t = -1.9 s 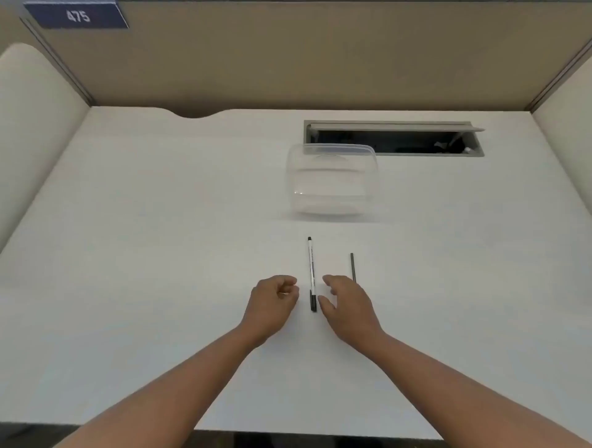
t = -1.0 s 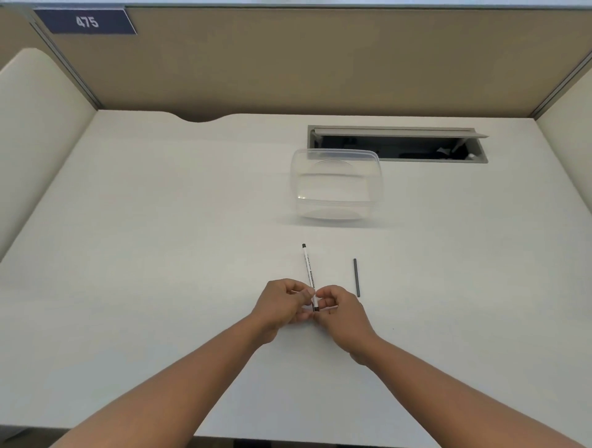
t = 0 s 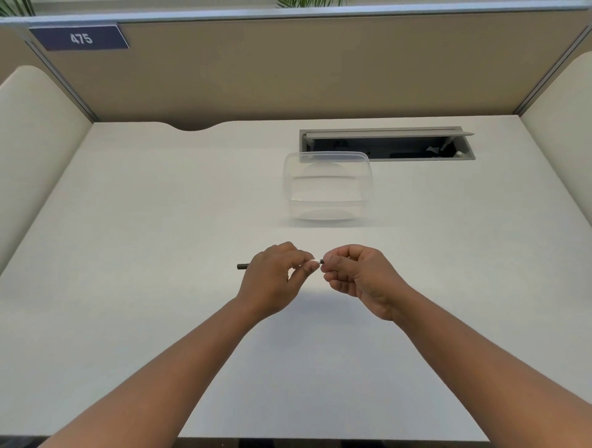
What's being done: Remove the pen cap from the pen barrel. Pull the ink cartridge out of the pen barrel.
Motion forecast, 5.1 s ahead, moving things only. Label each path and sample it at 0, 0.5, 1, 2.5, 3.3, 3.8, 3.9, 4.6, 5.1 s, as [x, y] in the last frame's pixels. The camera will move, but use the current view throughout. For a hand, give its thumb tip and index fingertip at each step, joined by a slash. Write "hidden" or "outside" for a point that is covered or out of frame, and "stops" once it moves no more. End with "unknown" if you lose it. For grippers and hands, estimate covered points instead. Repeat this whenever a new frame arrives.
white pen with black cap: [280, 264] [282, 268] [282, 265] [294, 274] [290, 270] [300, 274] [300, 273] [334, 264] [362, 272]
left hand: [315, 261]/[315, 265] [317, 270]/[318, 265] [317, 274]/[318, 272] [326, 272]/[333, 282] [329, 268]/[332, 278] [330, 268]/[338, 276] [330, 266]/[340, 273] [320, 259]/[321, 260] [316, 274]/[307, 287]
right hand: [325, 259]/[325, 261] [322, 276]/[329, 273] [327, 274]/[326, 277] [339, 277]/[337, 282] [333, 268]/[337, 273] [352, 270]/[341, 273] [345, 267]/[339, 270] [330, 263]/[332, 279] [324, 271]/[341, 284]

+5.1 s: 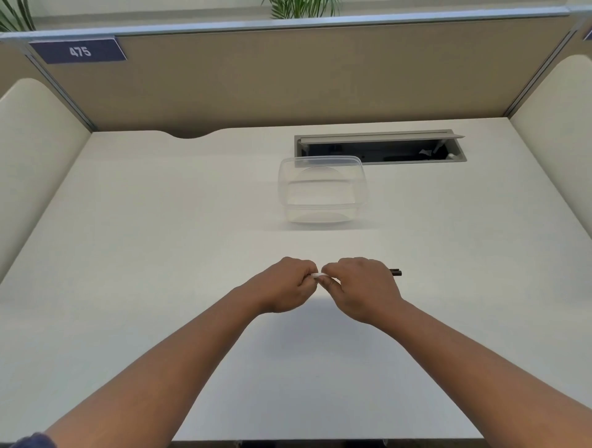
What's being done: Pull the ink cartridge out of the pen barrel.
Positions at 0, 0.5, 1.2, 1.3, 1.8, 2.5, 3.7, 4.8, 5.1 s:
white pen with black cap: [356, 273] [358, 283] [356, 285] [350, 286] [327, 293] [290, 269] [290, 276] stops
left hand: [311, 275]/[303, 289] [313, 280]/[304, 291] [318, 270]/[318, 282] [319, 271]/[323, 273] [313, 259]/[320, 262] [324, 273]/[325, 272] [331, 279]/[334, 280] [326, 278]/[331, 279] [327, 273]/[331, 274]
right hand: [319, 272]/[335, 285] [321, 278]/[336, 289] [325, 274]/[339, 292] [329, 272]/[332, 292] [327, 261]/[322, 271] [333, 269]/[333, 280] [336, 275]/[335, 285] [346, 282]/[342, 277] [357, 277]/[350, 275]

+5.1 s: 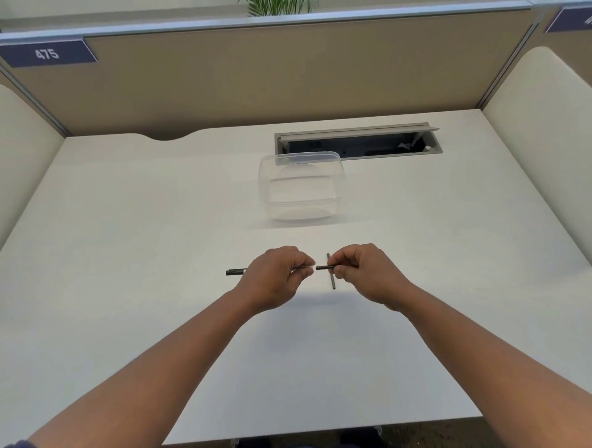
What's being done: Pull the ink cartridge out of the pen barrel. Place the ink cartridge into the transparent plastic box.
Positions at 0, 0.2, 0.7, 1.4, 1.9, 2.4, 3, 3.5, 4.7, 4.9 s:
white pen with black cap: [270, 270] [272, 269] [284, 254] [289, 269] [305, 271] [324, 256] [319, 254] [318, 258] [315, 256] [300, 247]
short black pen end cap: [326, 268] [336, 263] [361, 263] [355, 263] hidden hidden hidden hidden hidden hidden
left hand: [308, 267]/[312, 268] [307, 265]/[312, 264] [303, 244]/[306, 241] [297, 236]/[301, 233] [291, 241]/[293, 236] [305, 270]/[299, 266] [291, 307]/[286, 254] [291, 306]/[286, 253] [309, 276]/[318, 276] [312, 271]/[312, 268]
right hand: [338, 269]/[331, 268] [346, 269]/[340, 267] [365, 273]/[362, 273] [359, 271]/[361, 273] [329, 282]/[330, 262] [325, 254]/[325, 249] [316, 255]/[321, 257] [318, 259]/[321, 264] [312, 257]/[318, 257] [320, 272]/[319, 258]

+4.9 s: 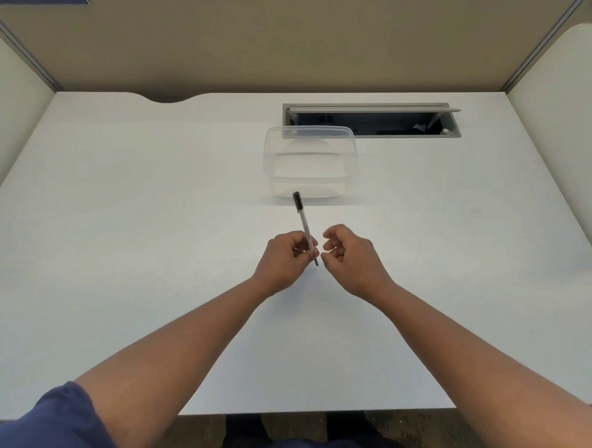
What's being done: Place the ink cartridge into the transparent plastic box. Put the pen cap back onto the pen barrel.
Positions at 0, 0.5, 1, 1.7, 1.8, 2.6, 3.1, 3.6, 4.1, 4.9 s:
white pen with black cap: [305, 226] [286, 229] [283, 243] [266, 238] [269, 238] [279, 229] [279, 229] [272, 231] [276, 246] [284, 257]
thin dark ink cartridge: [316, 262] hidden hidden [331, 227] [327, 209] [307, 173] stops
thin dark ink cartridge: [334, 249] [334, 249] [334, 249] [334, 249] [334, 249] [334, 249] [334, 249] [334, 249] [335, 251] [341, 227]
left hand: [315, 252]/[316, 249] [314, 255]/[311, 253] [284, 251]/[302, 244] [271, 236]/[284, 233] [273, 235]/[285, 234] [279, 230]/[295, 219] [281, 228]/[295, 219] [278, 228]/[291, 219] [284, 247]/[293, 241] [292, 255]/[304, 247]
right hand: [324, 254]/[324, 240] [311, 263]/[313, 266] [320, 262]/[324, 270] [342, 226]/[336, 232] [339, 211]/[334, 218] [322, 165]/[316, 171] [321, 169]/[314, 170] [327, 173]/[322, 173] [336, 250]/[341, 253] [342, 229]/[344, 225]

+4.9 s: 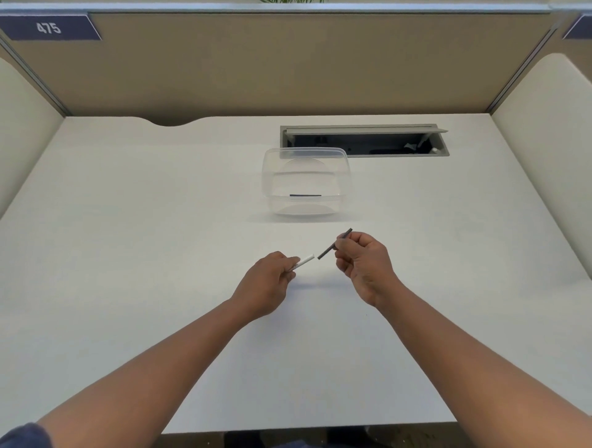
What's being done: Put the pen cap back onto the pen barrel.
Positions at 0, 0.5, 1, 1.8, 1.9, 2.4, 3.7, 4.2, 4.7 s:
short black pen end cap: hidden hidden hidden [356, 265] [356, 265] [344, 261] [327, 257] [325, 258] [322, 258]
left hand: [289, 272]/[301, 263] [295, 271]/[306, 261] [296, 265]/[301, 265] [296, 260]/[302, 261] [296, 261]/[301, 262] [293, 263]/[299, 263] [291, 267]/[303, 259] [306, 263]/[301, 276] [309, 260]/[298, 276]
right hand: [336, 246]/[339, 242] [336, 248]/[339, 245] [332, 261]/[331, 249] [352, 273]/[361, 273] [353, 273]/[360, 275] [348, 269]/[349, 271] [333, 257]/[324, 257] [327, 265]/[322, 257] [329, 260]/[324, 261]

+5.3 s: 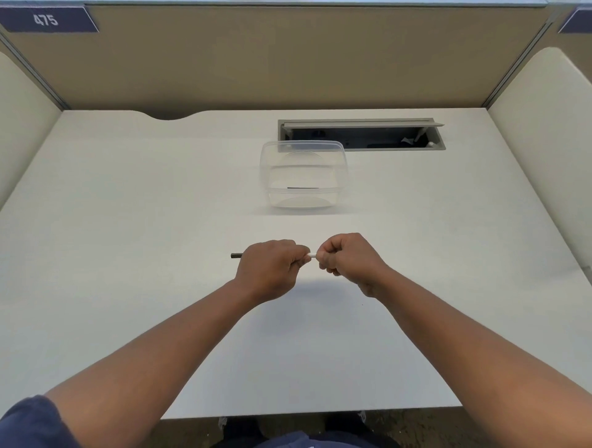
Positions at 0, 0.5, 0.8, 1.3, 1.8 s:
white pen with black cap: [276, 256] [282, 263] [304, 248] stops
left hand: [304, 254]/[300, 262] [305, 258]/[310, 255] [278, 251]/[282, 243] [270, 254]/[278, 250] [271, 254]/[279, 252]
right hand: [321, 256]/[320, 262] [325, 259]/[323, 260] [344, 252]/[342, 251] [342, 248]/[342, 248] [343, 250]/[341, 255]

